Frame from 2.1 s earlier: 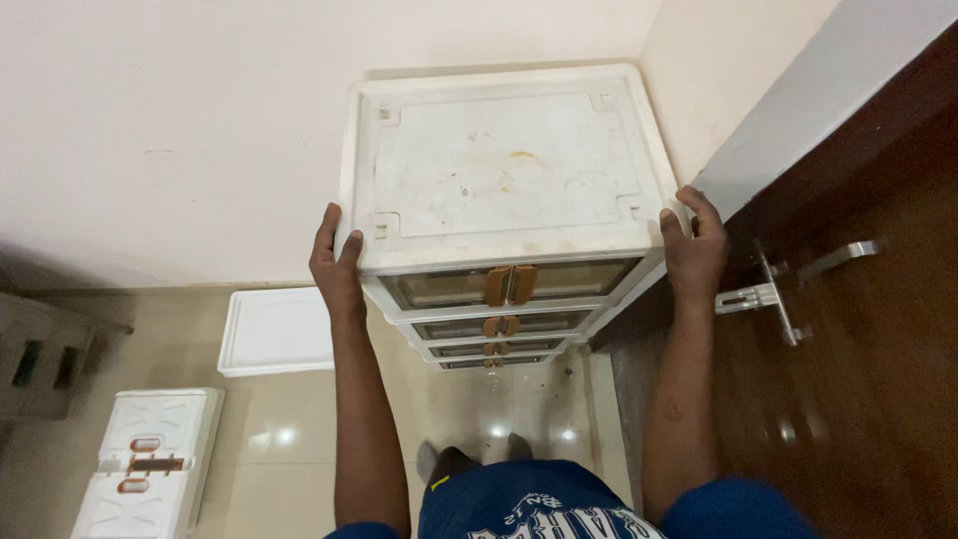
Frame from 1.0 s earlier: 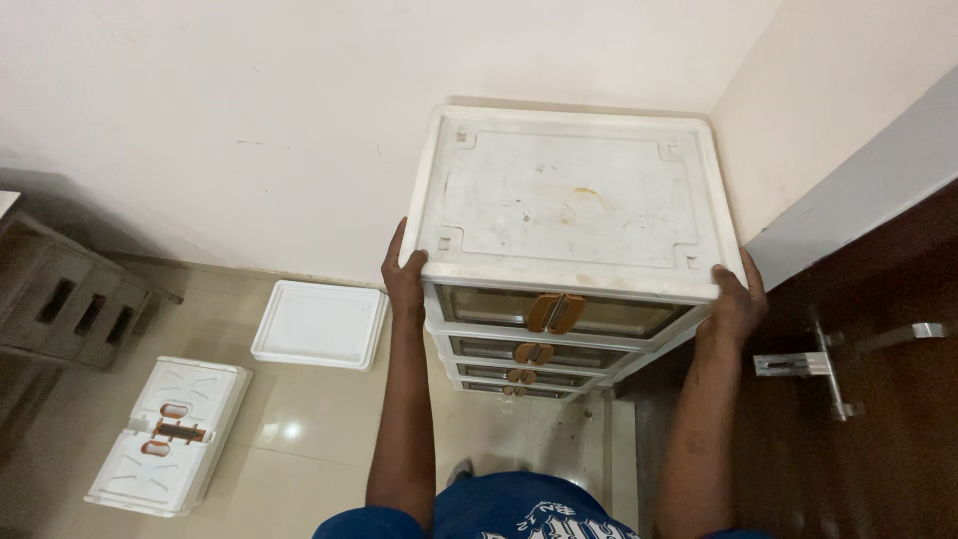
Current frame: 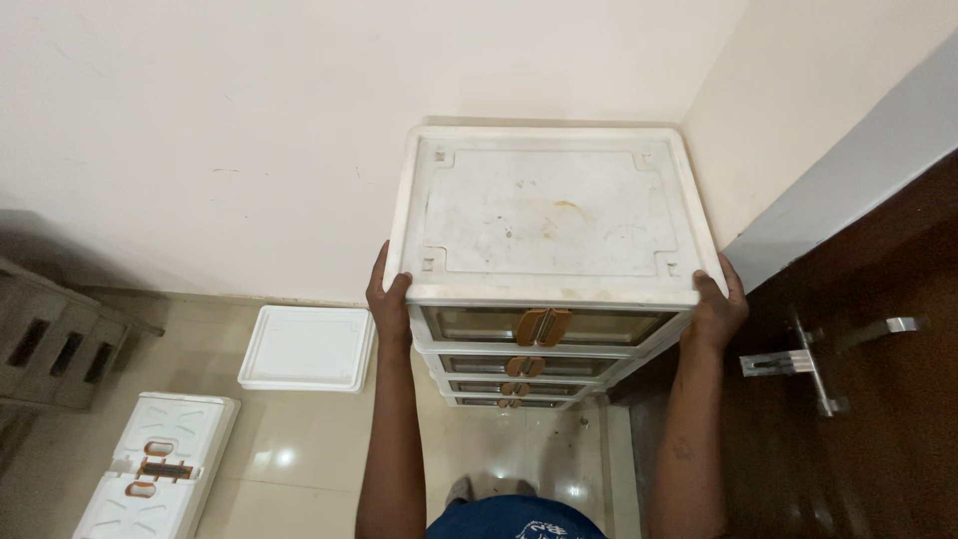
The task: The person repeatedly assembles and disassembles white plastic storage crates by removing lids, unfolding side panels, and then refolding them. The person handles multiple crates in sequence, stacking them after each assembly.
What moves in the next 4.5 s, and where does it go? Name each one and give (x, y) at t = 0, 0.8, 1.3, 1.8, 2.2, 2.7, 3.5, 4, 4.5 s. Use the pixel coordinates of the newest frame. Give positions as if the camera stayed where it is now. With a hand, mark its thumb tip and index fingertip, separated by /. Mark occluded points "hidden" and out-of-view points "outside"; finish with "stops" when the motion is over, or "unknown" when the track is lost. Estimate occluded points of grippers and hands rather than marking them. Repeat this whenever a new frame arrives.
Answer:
white folding crate with orange door handles: (543, 322) (533, 326) (446, 335) (287, 399) (161, 453) (71, 464) (134, 492) (174, 481) (179, 481)
stained white crate lid: (549, 213) (532, 211) (400, 212) (192, 290) (29, 367) outside (28, 485) (90, 475) (100, 475)
left hand: (407, 279)/(391, 242) (384, 288)/(372, 254) (256, 360)/(233, 321) (49, 506)/(15, 469) outside outside outside outside outside
right hand: (695, 276)/(716, 255) (691, 270)/(707, 248) (587, 230)/(594, 198) (397, 253)/(400, 222) (253, 291)/(249, 259) (118, 311)/(109, 284) (147, 384)/(136, 366) (182, 384)/(169, 371) (183, 383)/(173, 371)

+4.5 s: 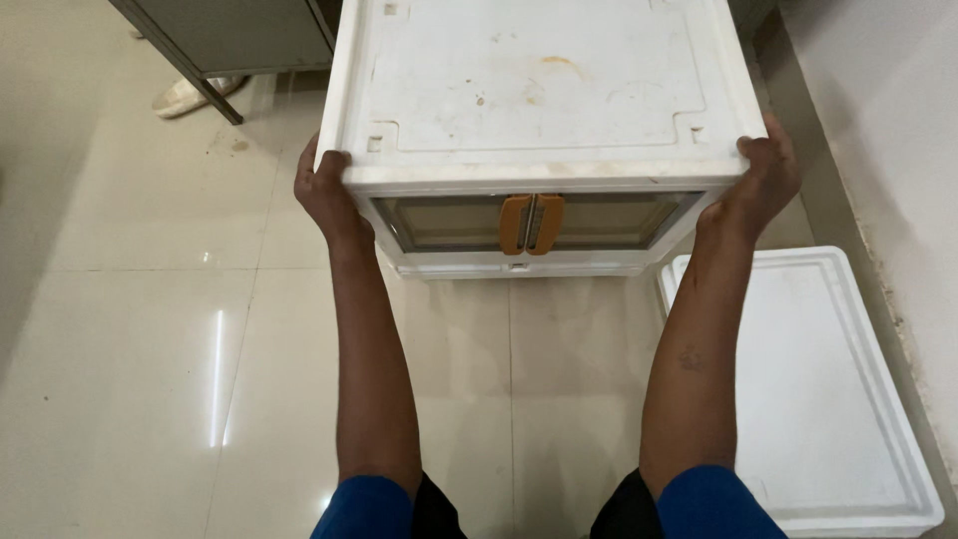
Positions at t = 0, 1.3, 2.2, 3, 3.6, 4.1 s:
white folding crate with orange door handles: (530, 220) (554, 220) stops
stained white crate lid: (536, 75) (543, 82) (540, 111) (588, 92) (591, 48) (582, 44)
left hand: (341, 157)/(333, 126) (517, 162)/(528, 136) (503, 138)/(519, 118) (455, 128)/(408, 145) (499, 103)/(474, 90) (512, 104)/(453, 76)
right hand: (743, 149)/(762, 114) (553, 154)/(549, 136) (619, 138)/(596, 155) (656, 105)/(648, 88) (653, 104)/(659, 88) (644, 96)/(655, 86)

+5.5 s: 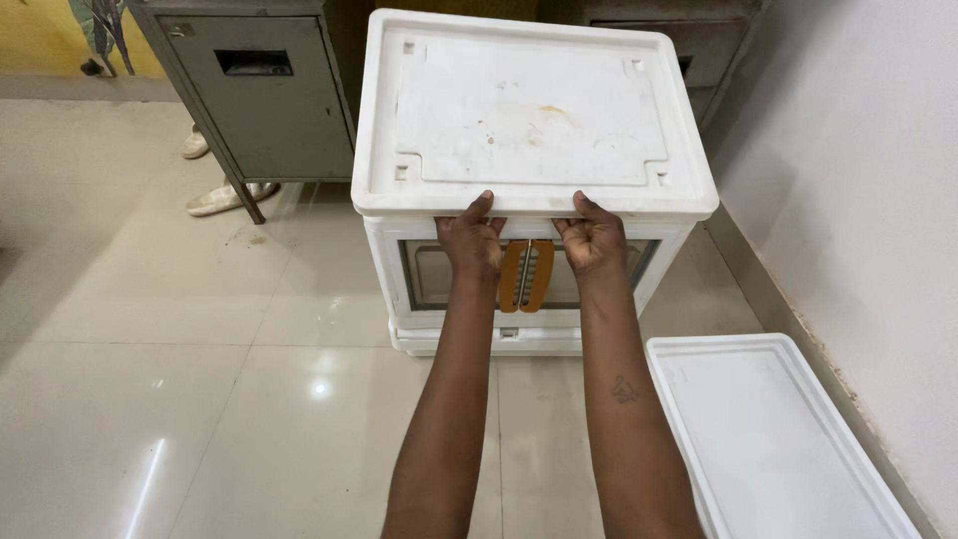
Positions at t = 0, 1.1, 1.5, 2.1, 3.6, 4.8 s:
stained white crate lid: (530, 115) (764, 170) (914, 302) (943, 388) (799, 463) (794, 473)
left hand: (491, 198)/(453, 185) (637, 211)/(617, 193) (738, 276)/(728, 257) (761, 336)/(760, 327) (707, 449)/(697, 422) (657, 347)/(667, 347)
right hand: (578, 194)/(577, 185) (757, 251)/(764, 243) (854, 362)/(869, 356) (849, 440)/(873, 439) (754, 505)/(761, 502) (701, 408)/(691, 395)

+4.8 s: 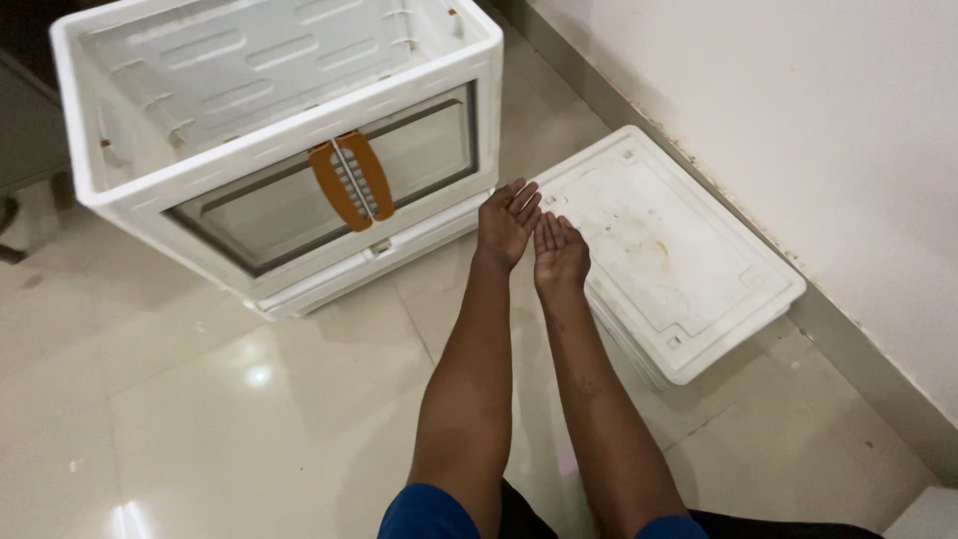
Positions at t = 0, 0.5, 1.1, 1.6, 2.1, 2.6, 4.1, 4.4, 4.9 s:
white rectangular crate rim frame: (322, 114) (322, 114) (322, 114) (307, 88) (305, 85) (280, 53) (290, 57) (296, 65) (299, 63)
left hand: (510, 185)/(524, 181) (278, 61)/(300, 33) (211, 86)/(203, 66) (261, 114)/(243, 84) (244, 125)/(243, 86) (200, 93)/(200, 59) (116, 98)/(51, 142) (123, 110)/(22, 146) (117, 106)/outside
right hand: (569, 226)/(560, 217) (411, 56)/(406, 43) (324, 85)/(309, 66) (316, 87)/(300, 76) (315, 79)/(298, 73) (289, 40)/(270, 41) outside outside outside

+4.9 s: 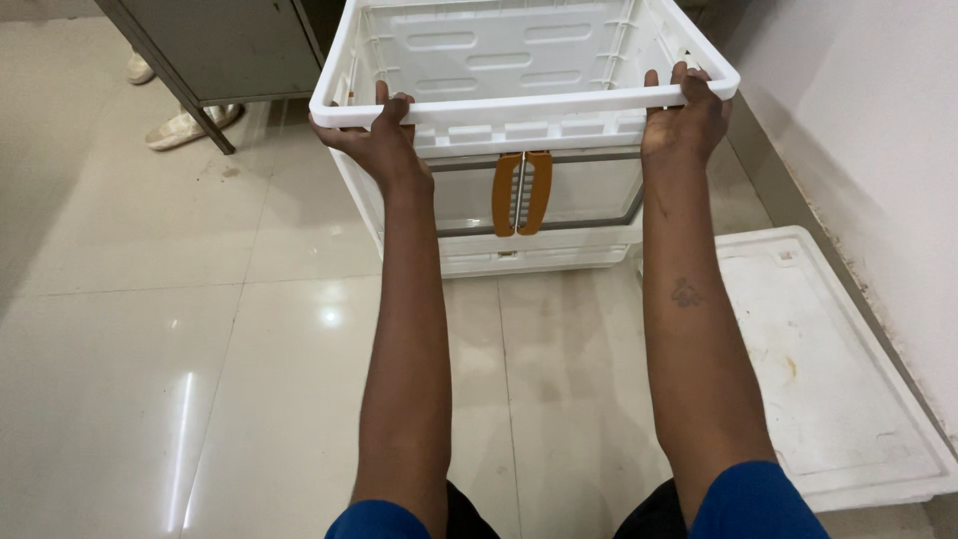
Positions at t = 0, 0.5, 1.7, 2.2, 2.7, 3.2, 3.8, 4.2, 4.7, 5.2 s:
white rectangular crate rim frame: (527, 105) (524, 108) (522, 110) (518, 110) (517, 106) (525, 97) (601, 113) (770, 181) outside (953, 457)
left hand: (407, 105)/(314, 104) (403, 104)/(315, 98) (381, 109)/(330, 101) (380, 106)/(324, 103) (373, 101)/(318, 93) (373, 94)/(314, 91) (422, 103)/(367, 89) (599, 114)/(523, 66) (805, 231)/(761, 170) (768, 314)/(753, 276)
right hand: (685, 80)/(706, 69) (681, 87)/(704, 77) (697, 85)/(704, 74) (694, 86)/(704, 76) (701, 77)/(719, 65) (689, 72)/(732, 58) (723, 72)/(743, 68) (871, 135)/(897, 142) outside (866, 464)/(873, 468)

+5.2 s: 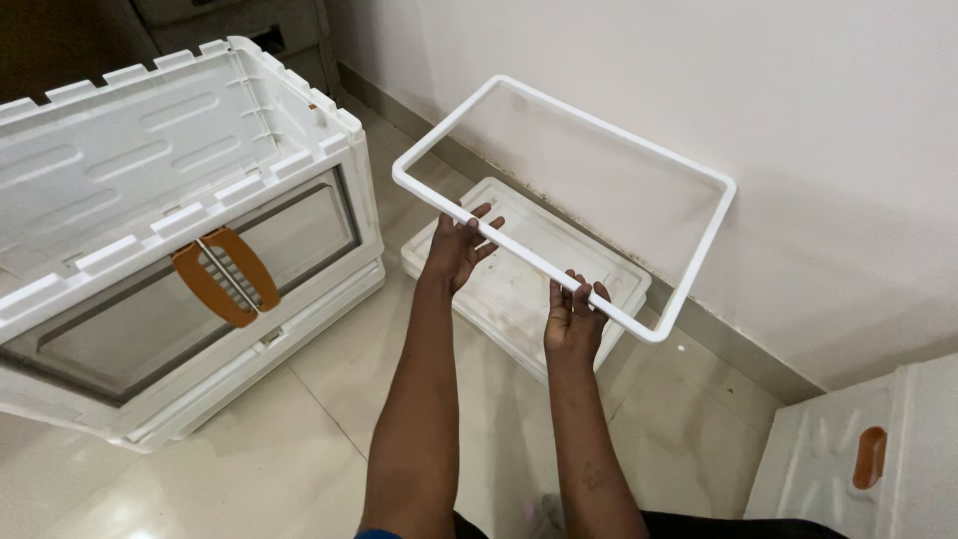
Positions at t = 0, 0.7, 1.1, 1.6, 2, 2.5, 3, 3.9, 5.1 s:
white folding crate with orange door handles: (187, 225) (187, 225) (187, 225) (187, 225) (187, 225) (187, 225) (187, 225) (119, 217) (107, 211)
white rectangular crate rim frame: (521, 250) (522, 278) (512, 283) (501, 289) (492, 322) stops
left hand: (476, 221)/(458, 199) (479, 278)/(478, 271) (477, 290)/(461, 282) (468, 274)/(458, 282) (451, 267)/(454, 273) (414, 212)/(429, 203) (164, 156)/(191, 120) outside outside
right hand: (587, 286)/(598, 286) (555, 323)/(567, 324) (546, 323)/(545, 324) (533, 337)/(528, 337) (527, 324)/(520, 329) (494, 240)/(486, 235) (324, 121)/(325, 112) (269, 73)/(273, 80) (285, 53)/(294, 88)

